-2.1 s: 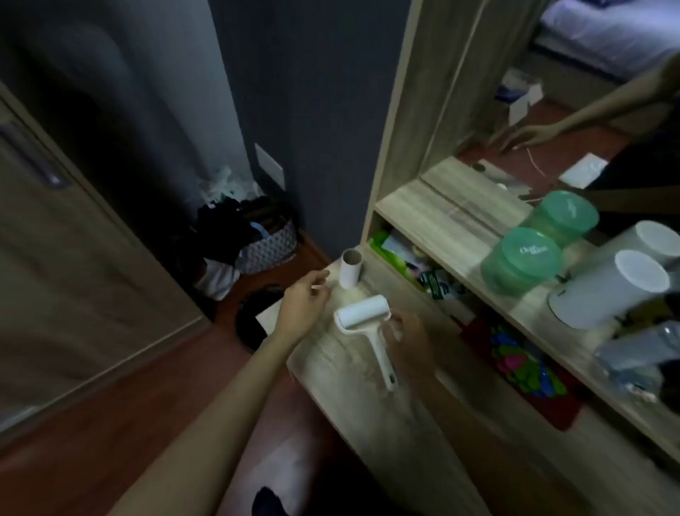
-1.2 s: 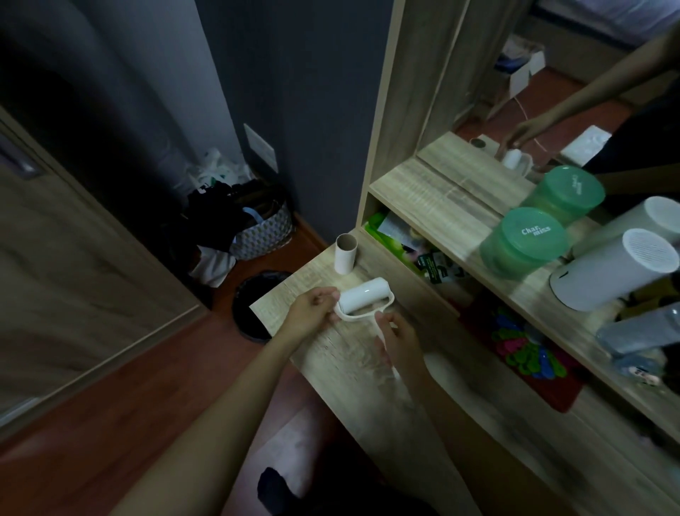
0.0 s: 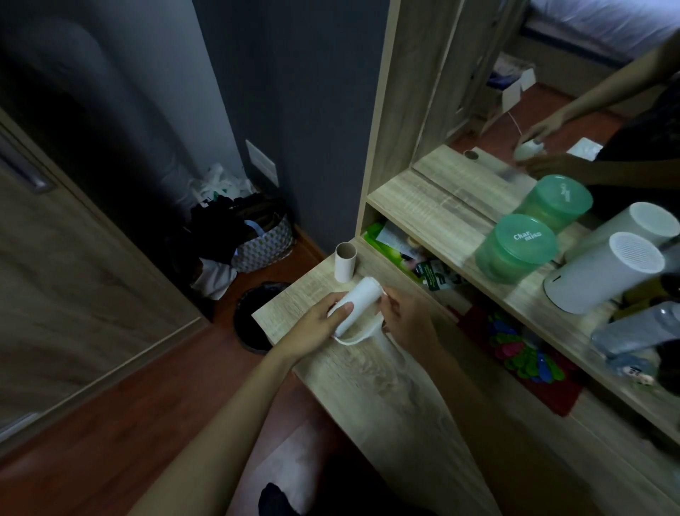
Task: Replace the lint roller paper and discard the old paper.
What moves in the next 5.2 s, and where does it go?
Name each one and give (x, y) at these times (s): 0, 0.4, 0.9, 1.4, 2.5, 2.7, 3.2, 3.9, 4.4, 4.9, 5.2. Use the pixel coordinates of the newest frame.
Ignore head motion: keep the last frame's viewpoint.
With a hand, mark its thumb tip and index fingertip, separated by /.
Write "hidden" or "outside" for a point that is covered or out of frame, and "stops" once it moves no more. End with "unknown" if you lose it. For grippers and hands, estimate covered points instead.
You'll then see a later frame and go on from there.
white lint roller handle: (376, 326) (378, 327) (379, 325) (377, 323) (376, 327) (375, 326) (373, 321) (370, 340) (370, 335) (366, 337) (365, 331)
left hand: (353, 304)/(355, 297) (365, 301)/(360, 301) (363, 299)/(360, 301) (364, 279)/(362, 290) (362, 285)/(361, 269) (368, 287)/(361, 266) (365, 285)/(356, 265) (366, 307)/(364, 285) (366, 299)/(363, 279) (366, 309)/(368, 284) (364, 309)/(358, 285)
right hand: (385, 296)/(379, 303) (390, 291)/(386, 307) (390, 283)/(386, 300) (381, 279)/(377, 280) (383, 282)/(380, 292) (384, 280)/(380, 292) (379, 278)/(374, 288) (376, 309)/(370, 301) (379, 302)/(365, 291) (378, 293)/(377, 301) (371, 295)/(368, 286)

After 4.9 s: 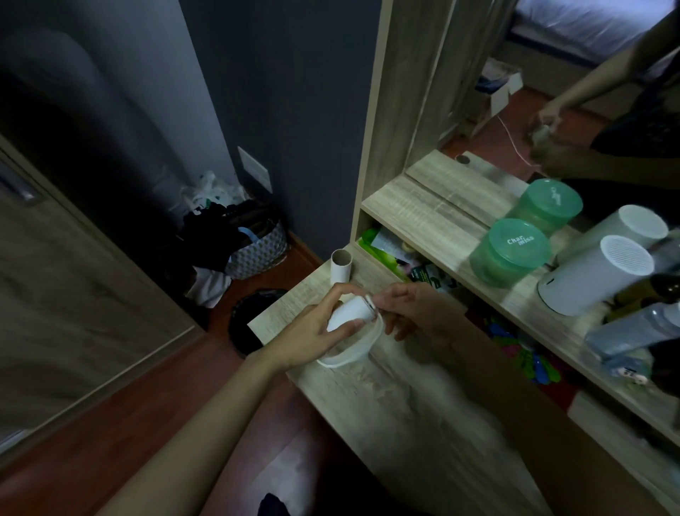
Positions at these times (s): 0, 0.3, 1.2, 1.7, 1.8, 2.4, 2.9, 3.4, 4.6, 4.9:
white lint roller handle: (364, 346) (363, 340) (370, 341) (369, 348) (369, 348) (372, 351) (375, 353) (383, 357) (375, 369) (375, 369)
white lint paper roll: (348, 316) (346, 313) (351, 315) (348, 317) (348, 317) (339, 307) (333, 303) (326, 316) (339, 307) (337, 313)
left hand: (364, 318)/(365, 292) (361, 317)/(355, 293) (366, 318)/(370, 287) (361, 320)/(364, 289) (360, 319)/(361, 288) (349, 307)/(344, 279) (332, 285)/(328, 272) (325, 302)/(313, 290) (316, 294)/(320, 294) (315, 296)/(321, 295)
right hand: (375, 301)/(374, 309) (368, 303)/(365, 294) (376, 308)/(382, 300) (372, 308)/(376, 304) (371, 306)/(377, 304) (374, 310)/(378, 311) (370, 302)/(371, 310) (372, 314)/(374, 330) (346, 319)/(364, 299) (343, 326)/(359, 308)

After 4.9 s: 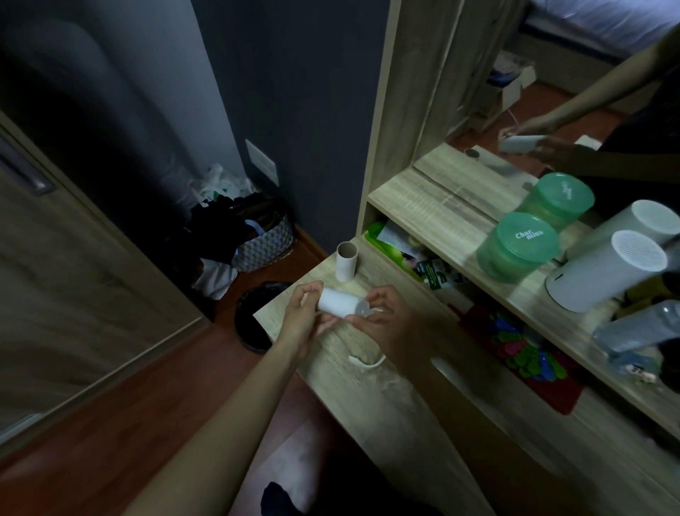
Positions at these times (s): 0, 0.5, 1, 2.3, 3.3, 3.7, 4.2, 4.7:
white lint paper roll: (342, 304) (342, 305) (342, 310) (317, 305) (364, 303) (365, 304) (367, 314) (370, 307)
round white end cap: (362, 309) (362, 311) (362, 320) (340, 335) stops
round white end cap: hidden hidden hidden hidden (340, 305) (343, 307) (347, 321) (340, 315)
left hand: (320, 287)/(326, 286) (320, 288)/(325, 286) (321, 291)/(326, 290) (294, 291)/(293, 288) (347, 319)/(334, 302) (350, 321)/(337, 301) (355, 334)/(338, 314) (345, 323)/(333, 312)
right hand: (347, 317)/(364, 300) (346, 322)/(365, 306) (348, 329)/(368, 320) (340, 302)/(338, 313) (372, 294)/(367, 298) (373, 292)/(367, 298) (377, 327)/(385, 321) (380, 297)/(378, 306)

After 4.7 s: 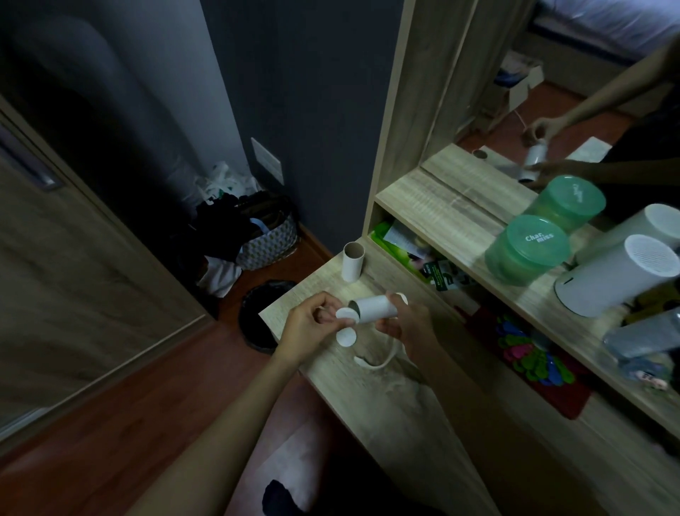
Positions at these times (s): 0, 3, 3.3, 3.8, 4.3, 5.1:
white lint paper roll: (375, 307) (270, 318) (270, 318) hidden hidden hidden
white lint paper roll: (352, 262) (352, 262) (352, 262) (352, 262) (355, 257) (294, 301)
round white end cap: (346, 316) (326, 310) stops
left hand: (352, 324)/(340, 313) (239, 289)/(245, 291) (239, 272)/(250, 267) (337, 266)/(329, 232) (362, 269)/(363, 243) (297, 294)/(282, 277)
right hand: (386, 298)/(384, 307) (274, 281)/(290, 273) (276, 275)/(287, 265) (358, 297)/(362, 282) (383, 319)/(393, 303) (341, 340)/(344, 319)

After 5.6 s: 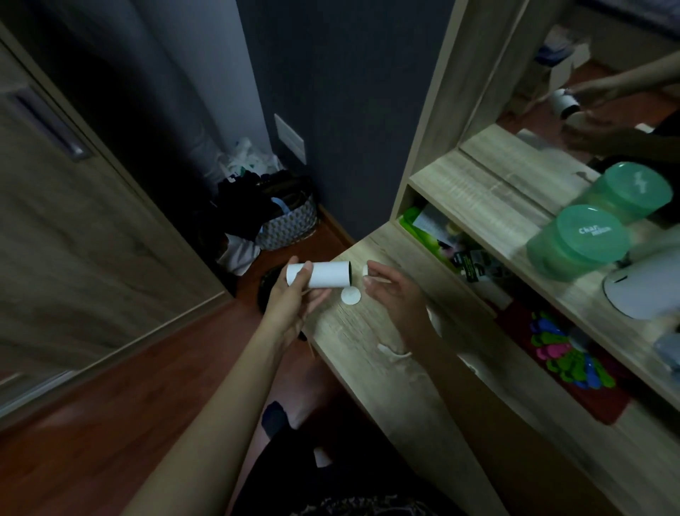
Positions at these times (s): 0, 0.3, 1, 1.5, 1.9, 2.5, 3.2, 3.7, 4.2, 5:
white lint paper roll: (320, 275) (328, 275) (339, 271) (376, 276) (387, 282) (390, 277) (390, 279) (384, 275) (387, 273) (372, 289)
round white end cap: (351, 296) (351, 296) (351, 296) (351, 296) (352, 294) (359, 271) (362, 273) (357, 265) (358, 265) hidden
left hand: (312, 266)/(299, 257) (320, 265)/(307, 253) (331, 260)/(330, 254) (336, 270)/(330, 261) (357, 303)/(352, 280) (359, 275)/(357, 261) (361, 278)/(362, 263) (354, 264)/(356, 258) (357, 269)/(358, 257) (369, 308)/(361, 298)
right hand: (366, 283)/(369, 265) (361, 284)/(364, 265) (369, 275)/(374, 257) (402, 277)/(406, 269) (414, 283)/(416, 276) (417, 280)/(419, 274) (417, 281)/(418, 275) (410, 281)/(413, 277) (412, 278)/(414, 273) (414, 290)/(416, 280)

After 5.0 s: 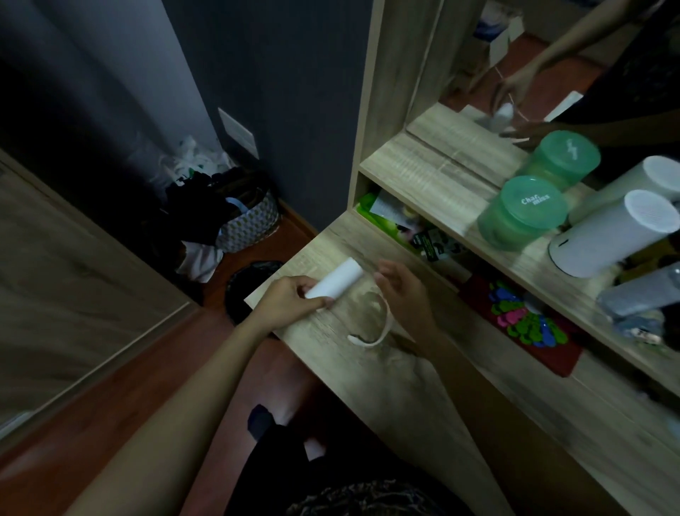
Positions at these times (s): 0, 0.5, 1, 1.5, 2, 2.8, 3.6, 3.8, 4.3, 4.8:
white lint roller handle: (388, 325) (396, 331) (395, 326) (385, 297) (383, 297) (380, 303) (373, 303) (376, 302) (374, 303) (371, 308)
white lint paper roll: (335, 282) (329, 282) (327, 267) (334, 269) (346, 273) (345, 277) (345, 275) (343, 276) (345, 278) (343, 283)
round white end cap: hidden hidden hidden (343, 294) (349, 302) (345, 308) (349, 305) (346, 307) (348, 310) hidden
left hand: (333, 302)/(325, 292) (331, 298)/(322, 300) (330, 285)/(328, 292) (340, 276)/(347, 288) (350, 285)/(355, 294) (349, 291)/(340, 248) (356, 270)/(336, 250) (353, 271)/(336, 252) (355, 274)/(338, 254) (354, 286)/(338, 256)
right hand: (376, 278)/(377, 267) (386, 296)/(393, 308) (389, 287)/(383, 298) (389, 246)/(381, 254) (383, 245)/(377, 249) (379, 247)/(374, 252) (374, 247)/(370, 248) (376, 247)/(372, 248) (378, 246)/(374, 250) (375, 251)/(372, 261)

